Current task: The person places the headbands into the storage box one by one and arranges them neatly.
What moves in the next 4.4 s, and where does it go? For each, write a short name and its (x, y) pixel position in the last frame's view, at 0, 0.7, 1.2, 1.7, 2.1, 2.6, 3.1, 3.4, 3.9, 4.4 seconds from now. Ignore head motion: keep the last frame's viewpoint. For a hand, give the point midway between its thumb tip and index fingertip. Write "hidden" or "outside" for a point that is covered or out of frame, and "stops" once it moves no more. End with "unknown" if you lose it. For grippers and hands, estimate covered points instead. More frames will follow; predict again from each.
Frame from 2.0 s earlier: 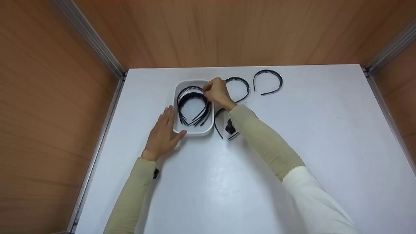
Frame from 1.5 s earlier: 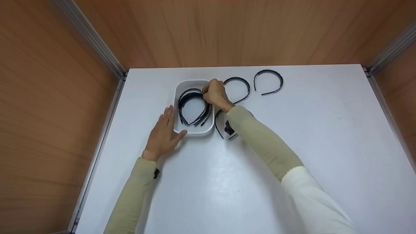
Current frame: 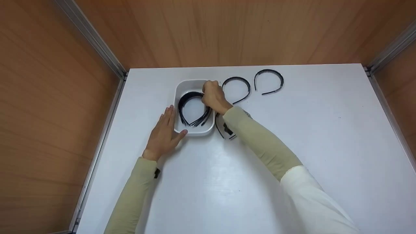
right hand: (203, 97) (201, 94) (209, 96) (221, 99) (230, 102) (236, 106) (240, 111) stops

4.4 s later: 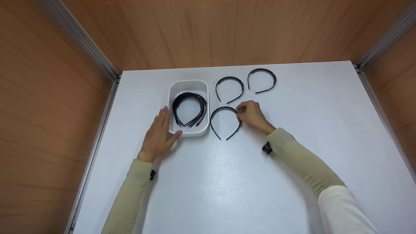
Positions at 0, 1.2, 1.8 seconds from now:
black toothed headband: (226, 122) (227, 118) (225, 111)
right hand: (234, 113) (237, 111) (236, 104)

